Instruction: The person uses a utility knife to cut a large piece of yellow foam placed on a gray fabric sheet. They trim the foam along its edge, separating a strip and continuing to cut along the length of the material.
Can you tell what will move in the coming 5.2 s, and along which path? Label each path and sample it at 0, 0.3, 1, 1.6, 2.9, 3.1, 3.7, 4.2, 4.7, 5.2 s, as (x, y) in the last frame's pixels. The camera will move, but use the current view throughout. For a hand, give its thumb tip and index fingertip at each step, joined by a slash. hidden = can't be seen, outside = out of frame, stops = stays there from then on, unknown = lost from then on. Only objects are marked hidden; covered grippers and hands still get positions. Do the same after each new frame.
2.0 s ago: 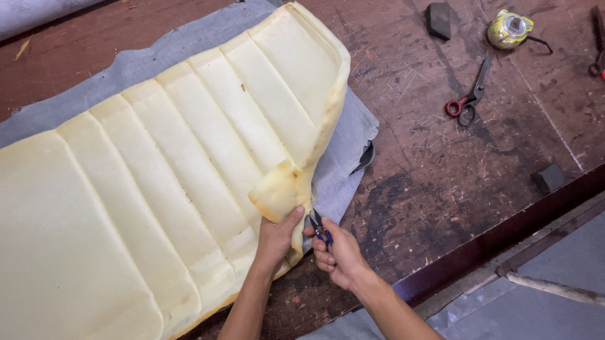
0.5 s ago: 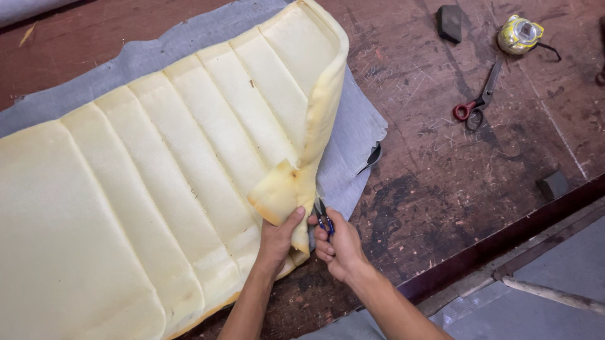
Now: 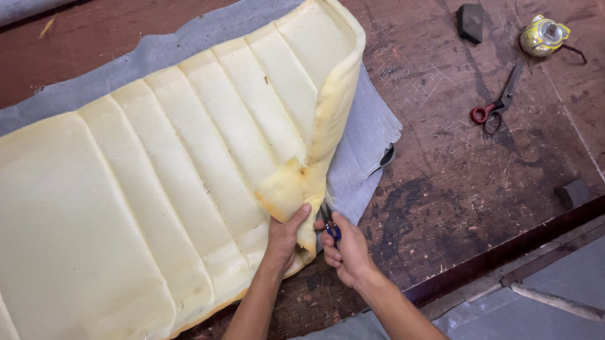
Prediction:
blue-handled thread snips: (330, 223) (330, 218) (332, 217) (334, 216) (329, 215) (330, 215) (379, 167) (331, 210) (365, 201) (355, 205)
left hand: (306, 206)/(302, 195) (306, 206)/(302, 195) (308, 208)/(305, 197) (308, 209)/(306, 199) (307, 214)/(310, 207) (308, 212)/(310, 204) (333, 224)/(328, 214) (313, 199)/(295, 172) (328, 213)/(325, 185) (320, 204)/(320, 190)
right hand: (338, 213)/(320, 225) (339, 211)/(319, 220) (341, 207)/(322, 216) (340, 206)/(321, 219) (335, 206)/(321, 217) (337, 205)/(324, 215) (358, 171)/(356, 164) (337, 200)/(317, 202) (353, 205)/(346, 202) (360, 203)/(344, 207)

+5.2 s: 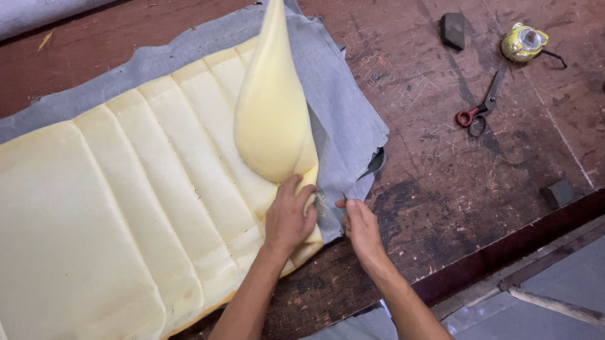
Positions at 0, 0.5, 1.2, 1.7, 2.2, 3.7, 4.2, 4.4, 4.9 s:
blue-handled thread snips: (346, 203) (322, 204) (333, 218) (332, 219) (341, 215) (324, 211) (327, 207) (325, 204) (329, 195)
left hand: (312, 203)/(312, 189) (307, 198)/(308, 189) (317, 200)/(314, 190) (313, 191)/(314, 186) (312, 194)/(317, 187) stops
right hand: (351, 201)/(336, 206) (328, 196)/(311, 206) (338, 209)/(322, 218) (337, 211)/(322, 221) (349, 205)/(328, 212) (329, 202)/(316, 212) (330, 197)/(319, 207) (327, 196)/(320, 205) (329, 200)/(328, 194)

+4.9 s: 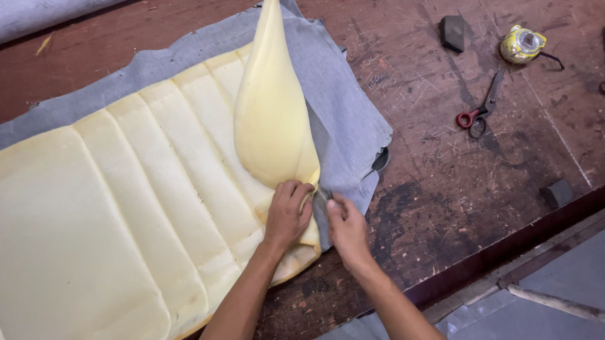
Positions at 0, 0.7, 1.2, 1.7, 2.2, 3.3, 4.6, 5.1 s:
blue-handled thread snips: (330, 197) (326, 199) (327, 196) (326, 196) (327, 198) (341, 186) (317, 187) (316, 185)
left hand: (310, 200)/(311, 188) (310, 199)/(311, 190) (308, 197)/(308, 190) (309, 199)/(308, 192) (303, 202)/(303, 196) (314, 191)/(308, 181) (309, 181)/(304, 179) (309, 181)/(303, 180)
right hand: (331, 203)/(329, 197) (323, 202)/(327, 193) (324, 201)/(330, 191) (322, 199)/(328, 188) (326, 198)/(328, 193) (335, 189)/(345, 177) (319, 194)/(321, 182) (318, 192)/(320, 181)

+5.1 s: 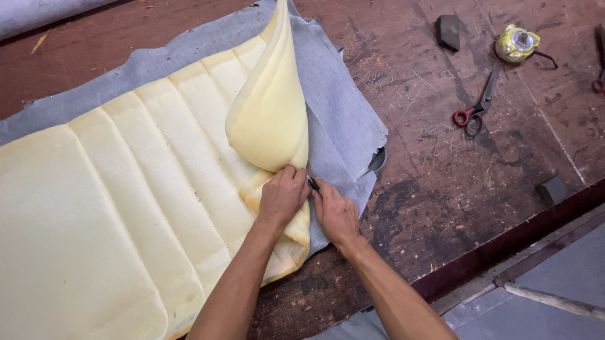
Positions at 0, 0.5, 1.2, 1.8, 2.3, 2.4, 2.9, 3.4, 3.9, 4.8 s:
blue-handled thread snips: (314, 184) (316, 184) (312, 182) (311, 180) (313, 181) (312, 181) (310, 178) (331, 181) (331, 180) (312, 164)
left hand: (307, 180)/(301, 179) (303, 180)/(299, 177) (303, 181)/(300, 177) (302, 182)/(298, 178) (297, 179)/(294, 175) (298, 179)/(295, 175) (298, 182)/(295, 176) (306, 171)/(291, 175) (294, 161)/(287, 176) (300, 132)/(302, 116)
right hand: (315, 191)/(317, 180) (317, 189)/(319, 179) (313, 186)/(316, 180) (312, 185)/(315, 179) (311, 187)/(317, 173) (311, 186)/(315, 173) (311, 182)/(311, 173) (324, 187)/(336, 167) (323, 179)/(332, 168) (310, 166)/(303, 156)

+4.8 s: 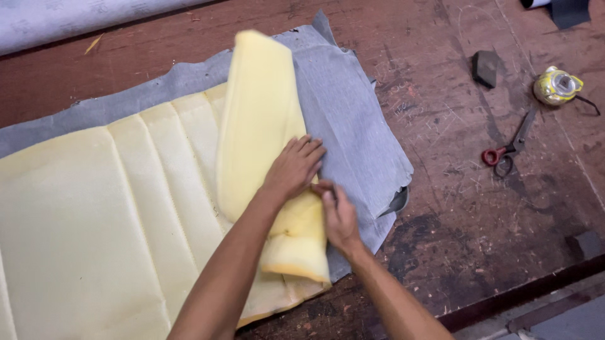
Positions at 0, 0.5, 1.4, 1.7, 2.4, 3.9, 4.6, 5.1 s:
large yellow ribbed foam pad: (191, 203) (193, 198) (190, 200) (189, 195) (189, 193) (192, 189) (200, 192) (204, 185)
blue-handled thread snips: (329, 192) (334, 173) (320, 129) (323, 128) (322, 129) (332, 151) (359, 197) (361, 187)
left hand: (321, 160)/(325, 144) (298, 176)/(298, 162) (305, 144)/(297, 119) (287, 144)/(279, 120) (273, 107)/(259, 85) (316, 194)/(317, 168) (336, 225)/(336, 208) (339, 226)/(334, 221)
right hand: (327, 193)/(321, 183) (332, 173)/(329, 162) (319, 128)/(317, 120) (323, 129)/(320, 120) (322, 129)/(319, 120) (330, 152)/(326, 143) (365, 185)/(350, 179) (356, 190)/(362, 175)

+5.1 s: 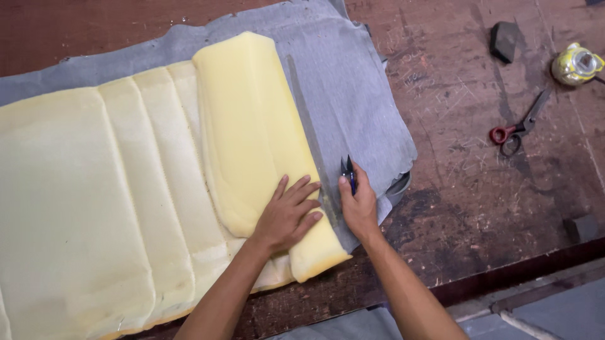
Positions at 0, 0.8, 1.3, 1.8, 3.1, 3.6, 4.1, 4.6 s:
large yellow ribbed foam pad: (182, 165) (178, 165) (185, 176) (185, 171) (184, 177) stops
blue-handled thread snips: (349, 175) (334, 195) (329, 200) (326, 201) (325, 202) (325, 197) (327, 198) (323, 192)
left hand: (321, 215)/(318, 208) (315, 192)/(316, 182) (314, 193)/(315, 185) (312, 196)/(312, 189) (311, 198)/(312, 193) (309, 198)/(310, 192) stops
right hand: (342, 178)/(352, 162) (333, 199)/(335, 187) (324, 206)/(333, 187) (325, 205)/(329, 188) (324, 204)/(328, 188) (322, 201)/(328, 184) (325, 200)/(329, 184) (320, 193)/(326, 179)

